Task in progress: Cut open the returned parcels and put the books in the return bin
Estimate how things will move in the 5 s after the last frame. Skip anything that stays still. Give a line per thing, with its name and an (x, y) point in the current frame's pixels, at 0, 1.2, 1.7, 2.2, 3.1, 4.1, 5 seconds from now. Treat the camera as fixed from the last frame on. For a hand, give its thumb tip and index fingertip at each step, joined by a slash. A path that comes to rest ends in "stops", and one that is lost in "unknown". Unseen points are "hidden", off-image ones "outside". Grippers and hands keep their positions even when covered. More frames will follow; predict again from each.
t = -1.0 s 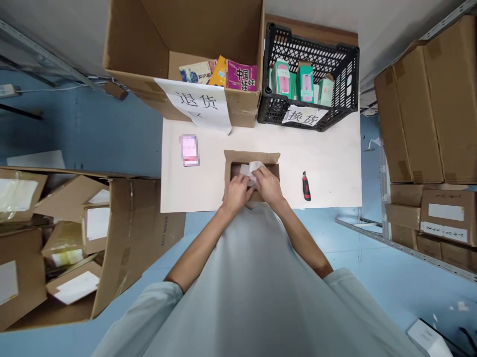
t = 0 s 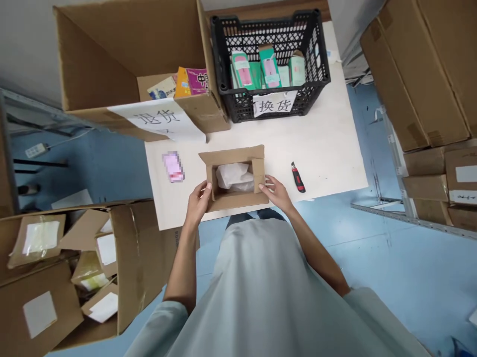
translucent white plastic wrap: (236, 178) (368, 255) hidden hidden hidden hidden hidden
small open cardboard box: (235, 179) (334, 238) (323, 215) stops
large parcel with yellow tape over a white label: hidden hidden hidden hidden outside outside (162, 225)
left hand: (214, 183)/(213, 179) (353, 236)/(349, 227) (343, 217)/(333, 211) (276, 218)/(273, 209) outside/(87, 331) outside (149, 299)/(174, 275)
right hand: (259, 184)/(263, 175) (381, 280)/(374, 275) (372, 226)/(359, 219) (309, 203)/(303, 195) (68, 306)/(90, 285) outside (129, 173)/(156, 165)

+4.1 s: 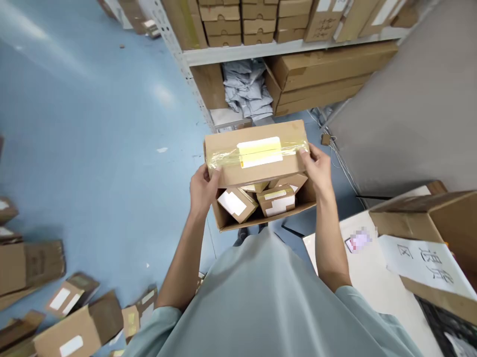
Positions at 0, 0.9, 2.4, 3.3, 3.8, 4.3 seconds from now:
large parcel with yellow tape over a white label: (257, 155) (408, 334) (389, 313) stops
medium parcel with clear tape and white labels: (289, 182) (289, 182) (289, 182) (284, 175) (287, 165) (338, 204)
left hand: (221, 167)/(218, 164) outside/(358, 348) (265, 201)/(262, 199) (278, 172)/(275, 174) (276, 170)/(272, 170) (331, 203)/(337, 188)
right hand: (301, 148)/(296, 144) (475, 331)/(471, 336) unknown

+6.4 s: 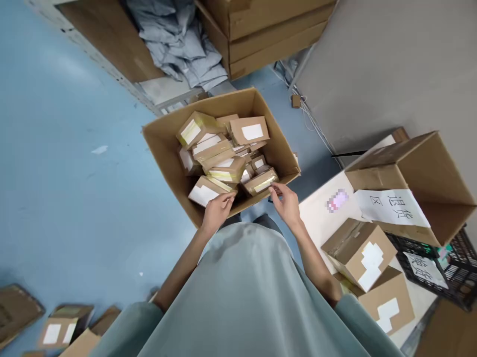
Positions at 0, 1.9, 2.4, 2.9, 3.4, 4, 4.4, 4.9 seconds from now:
medium parcel with clear tape and white labels: (361, 254) (361, 254) (361, 254) (361, 254) (361, 254) (372, 256) (368, 252) (383, 255)
small oblong taped parcel: (250, 131) (250, 131) (248, 132) (271, 127) (334, 210) (339, 237) (338, 233) (355, 236)
left hand: (232, 199)/(236, 196) (225, 137)/(222, 126) (234, 132)/(239, 123) (271, 141)/(275, 127) (336, 220)/(343, 217) (331, 257)/(335, 236) (334, 239)/(331, 229) (351, 240)/(353, 228)

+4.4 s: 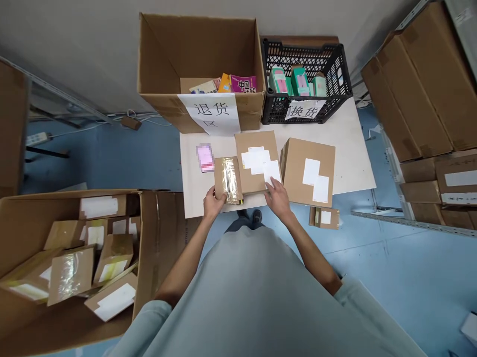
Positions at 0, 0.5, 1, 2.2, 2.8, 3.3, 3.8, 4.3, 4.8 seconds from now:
large parcel with yellow tape over a white label: (309, 173) (309, 173) (313, 168) (304, 164) (328, 144) (330, 137) stops
medium parcel with clear tape and white labels: (258, 162) (268, 148) (268, 148) (268, 148) (268, 148) (268, 148) (268, 150) (281, 147) (282, 146)
small oblong taped parcel: (228, 180) (238, 165) stops
left hand: (225, 192)/(219, 186) (236, 175)/(228, 164) (315, 177)/(318, 164) (332, 146)/(328, 133) (331, 118)/(325, 101) (304, 127)/(304, 112) (244, 157)/(243, 150) (263, 166)/(260, 158) (277, 164)/(263, 155)
right hand: (266, 192)/(263, 184) (293, 180)/(297, 171) (342, 189)/(333, 196) (331, 181)/(329, 186) (353, 171)/(348, 173) (356, 159)/(353, 161) (285, 178)/(283, 173) (290, 176)/(300, 170) (299, 166)/(300, 160)

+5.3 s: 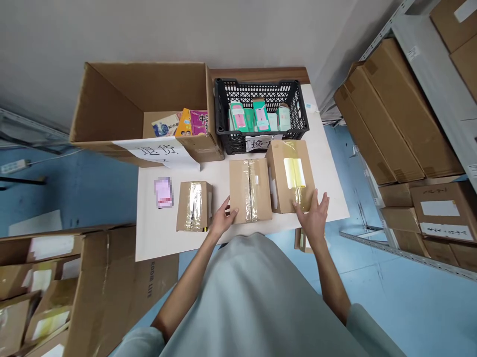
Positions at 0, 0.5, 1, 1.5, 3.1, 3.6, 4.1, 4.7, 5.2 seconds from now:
large parcel with yellow tape over a white label: (291, 176) (300, 162) stops
medium parcel with clear tape and white labels: (250, 189) (262, 173) stops
small oblong taped parcel: (194, 206) (194, 206) (196, 203) (220, 195) (204, 226) (207, 226) (206, 227) (206, 229) (209, 224)
left hand: (239, 207)/(231, 196) (252, 194)/(244, 184) (212, 220)/(184, 210) (224, 217)/(212, 200) (179, 237)/(181, 232) (187, 242)/(186, 233) (191, 245)/(188, 235) (181, 232)/(182, 229) (181, 238)/(181, 225)
right hand: (291, 204)/(309, 192) (306, 187)/(320, 176) (280, 201)/(285, 188) (227, 214)/(231, 204) (225, 226)/(229, 221) (228, 229)/(231, 227) (228, 232)/(229, 229) (225, 222)/(229, 218) (232, 226)/(233, 217)

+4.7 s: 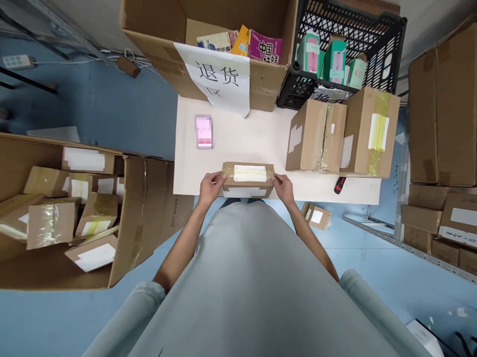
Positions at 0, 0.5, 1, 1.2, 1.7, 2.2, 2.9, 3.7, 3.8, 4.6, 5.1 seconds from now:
small oblong taped parcel: (248, 178) (247, 175) (247, 172) (246, 174) (246, 176) (243, 175) (252, 174) (252, 176) (250, 176) (222, 175) (242, 182)
left hand: (226, 175)/(223, 173) (220, 181)/(219, 169) (224, 178)/(224, 172) (225, 177)/(225, 175) (222, 190)/(225, 181) (219, 172)/(218, 167) (229, 180)/(231, 171) (239, 184)/(239, 177) (232, 181)/(230, 177) (199, 176)/(198, 176) (221, 186)/(215, 184)

